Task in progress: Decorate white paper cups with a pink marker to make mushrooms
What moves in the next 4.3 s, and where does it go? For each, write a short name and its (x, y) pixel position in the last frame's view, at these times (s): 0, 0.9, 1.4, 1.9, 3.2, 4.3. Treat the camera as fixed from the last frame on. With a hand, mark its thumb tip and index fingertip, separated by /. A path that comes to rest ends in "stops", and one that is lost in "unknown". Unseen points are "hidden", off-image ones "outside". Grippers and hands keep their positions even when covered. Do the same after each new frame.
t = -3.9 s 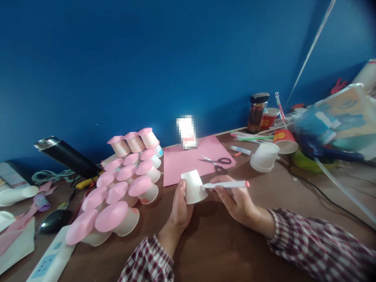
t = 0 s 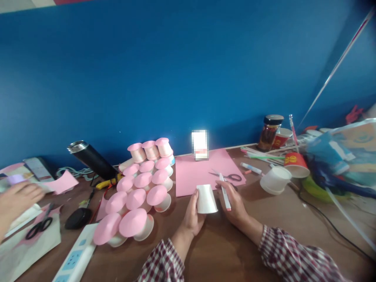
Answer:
left hand: (197, 190)/(203, 186) (198, 190)/(205, 187) (200, 189)/(211, 188) (201, 192)/(209, 188) (200, 191)/(211, 189) (200, 193)/(208, 188)

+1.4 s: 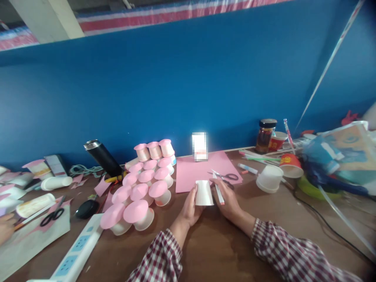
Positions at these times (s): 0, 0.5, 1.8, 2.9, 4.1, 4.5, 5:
white paper cup: (204, 193) (204, 194) (203, 195) (204, 196) (197, 190) stops
pink marker with white barrel: (219, 190) (218, 191) (219, 193) (219, 194) (224, 202) (224, 201) (225, 198)
left hand: (197, 184)/(207, 183) (198, 186)/(206, 183) (197, 185)/(207, 184) (197, 187)/(204, 184) (189, 182)/(198, 184) stops
right hand: (214, 190)/(209, 181) (214, 192)/(209, 182) (213, 192)/(208, 183) (213, 192)/(208, 184) (217, 198)/(215, 198) (218, 199)/(214, 197) (218, 198)/(217, 195)

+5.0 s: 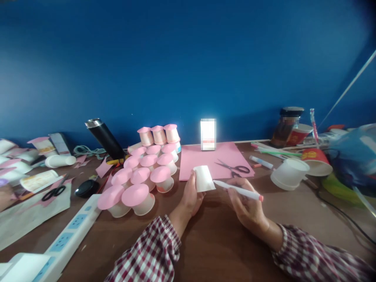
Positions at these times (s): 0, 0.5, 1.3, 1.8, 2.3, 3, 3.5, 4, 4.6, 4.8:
right hand: (229, 189)/(228, 186) (226, 191)/(222, 185) (225, 192)/(221, 188) (225, 191)/(221, 188) (226, 190)/(222, 186) (227, 194)/(223, 192) (226, 193)/(222, 194) (225, 192)/(222, 193) (228, 188)/(225, 190) (229, 187)/(226, 190)

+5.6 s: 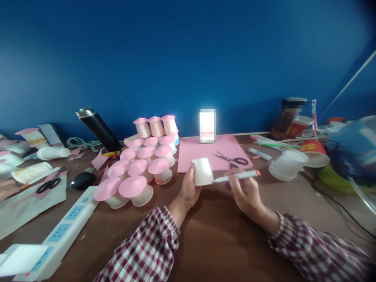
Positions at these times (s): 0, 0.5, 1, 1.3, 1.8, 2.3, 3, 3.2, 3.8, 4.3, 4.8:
pink marker with white barrel: (237, 176) (238, 176) (236, 184) stops
right hand: (230, 174)/(227, 180) (232, 173)/(227, 178) (227, 181)/(222, 177) stops

